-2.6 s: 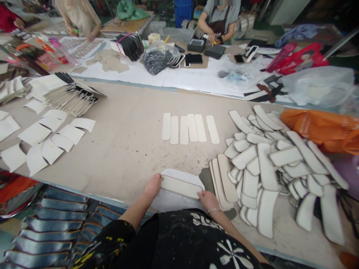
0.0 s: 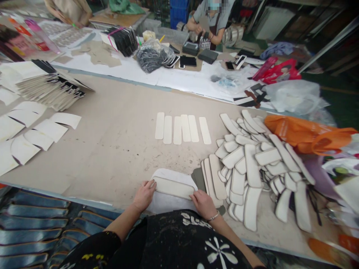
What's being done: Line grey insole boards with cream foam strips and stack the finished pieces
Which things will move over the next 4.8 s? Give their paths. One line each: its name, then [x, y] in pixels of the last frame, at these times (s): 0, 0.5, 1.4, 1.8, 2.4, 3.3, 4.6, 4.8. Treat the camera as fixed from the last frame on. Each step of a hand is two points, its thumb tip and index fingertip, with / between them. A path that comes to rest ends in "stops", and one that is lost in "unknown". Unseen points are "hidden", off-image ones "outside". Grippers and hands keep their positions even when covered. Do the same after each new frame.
grey insole board lined with cream foam: [173, 188] [166, 186] [174, 188] [173, 187] [172, 182] [246, 189] stops
left hand: [152, 190]/[157, 185] [152, 191]/[156, 184] [166, 198]/[168, 183] [161, 193]/[161, 179] [154, 185]/[160, 184] [170, 187]/[173, 185] [155, 147]/[156, 148] [160, 142]/[159, 142]
right hand: [191, 195]/[192, 196] [176, 205]/[174, 187] [185, 204]/[184, 189] [186, 201]/[183, 188] [190, 192]/[186, 190] [267, 192]/[270, 186] unknown

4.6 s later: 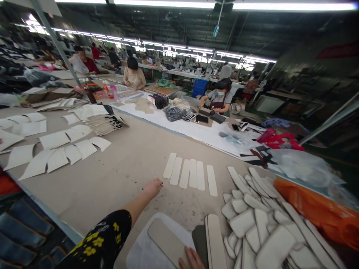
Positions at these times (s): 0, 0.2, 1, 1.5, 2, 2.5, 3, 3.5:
cream foam strip: [169, 165] [170, 165] [173, 173] [169, 245] [165, 250] [167, 241] stops
grey insole board: hidden hidden [175, 231] [188, 230] [188, 230] [188, 230] hidden hidden
left hand: [163, 186]/[163, 187] [168, 181]/[167, 181] [167, 182]/[167, 184] [158, 231]/[153, 235] [150, 229]/[147, 233] [151, 223]/[148, 227] stops

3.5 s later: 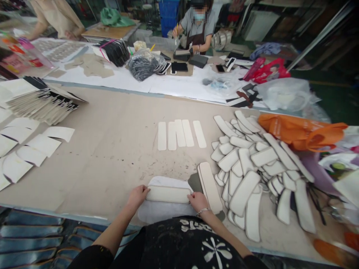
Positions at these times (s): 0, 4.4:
left hand: [148, 189]/[147, 193] [152, 194]/[156, 189]
right hand: [189, 195]/[191, 201] [191, 214]/[194, 219]

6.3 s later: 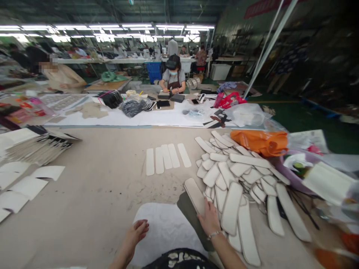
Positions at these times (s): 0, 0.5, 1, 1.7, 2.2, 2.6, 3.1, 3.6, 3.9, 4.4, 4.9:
cream foam strip: [150, 162] [150, 162] [150, 160] [152, 204] [157, 220] stops
grey insole board: [196, 197] [159, 213] [155, 216] [156, 211] [156, 211] [156, 211] hidden hidden hidden hidden hidden
left hand: [147, 220]/[147, 221] [145, 185]/[146, 185] [150, 174]/[151, 177] [136, 206]/[132, 211] [133, 219]/[131, 223] [133, 214]/[133, 218] stops
right hand: [201, 213]/[205, 196] [175, 232]/[168, 213] [179, 232]/[171, 218] [177, 196]/[176, 193] [179, 222]/[181, 227] [177, 222]/[177, 229] stops

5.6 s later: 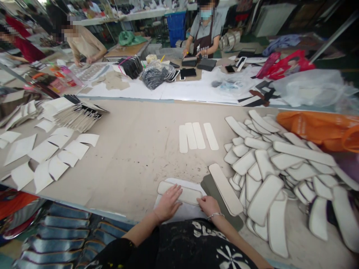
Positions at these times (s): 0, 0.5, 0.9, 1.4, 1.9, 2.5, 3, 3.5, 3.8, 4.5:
cream foam strip: [183, 194] [183, 194] [181, 193] [178, 193] [181, 194] [217, 163] [302, 154] stops
cream foam strip: [183, 139] [183, 139] [183, 139] [183, 139] [183, 139] [183, 139] [183, 139] [183, 139] [183, 139] [182, 164]
cream foam strip: [191, 136] [191, 136] [191, 136] [191, 136] [191, 136] [191, 136] [191, 136] [191, 136] [191, 136] [199, 154]
grey insole board: hidden hidden hidden hidden hidden hidden hidden [190, 198] [183, 202] [188, 207]
left hand: [179, 203]/[180, 191] [168, 200]/[169, 186] [168, 201]/[169, 186] [168, 201]/[169, 186] [168, 201]/[168, 186] [164, 201]/[163, 191] [171, 189]/[172, 185] [179, 156]/[178, 157] [184, 155]/[182, 154] [176, 166]/[178, 167]
right hand: [198, 198]/[201, 206] [198, 198]/[201, 206] [186, 205]/[186, 197] [185, 211]/[186, 191] [193, 205]/[193, 190] [238, 186]/[235, 184] [230, 198]/[235, 189] [205, 199]/[202, 202] [200, 199]/[194, 192] [205, 186]/[202, 183]

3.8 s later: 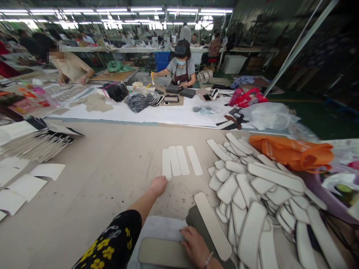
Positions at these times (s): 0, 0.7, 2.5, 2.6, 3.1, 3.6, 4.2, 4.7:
cream foam strip: [167, 164] [163, 201] hidden [86, 250] outside [159, 262] [168, 257] [168, 257]
cream foam strip: [174, 161] [181, 186] [170, 199] stops
grey insole board: [164, 253] [170, 263] [170, 263] [170, 263] [170, 263] [170, 263] hidden hidden
left hand: [167, 184]/[165, 183] [155, 206]/[157, 207] unknown
right hand: [186, 243]/[179, 234] [191, 225]/[187, 220] [177, 207]/[176, 207] [178, 203]/[177, 204] [167, 227]/[163, 230] [189, 256]/[191, 265] [193, 256]/[195, 257] [193, 256]/[198, 255]

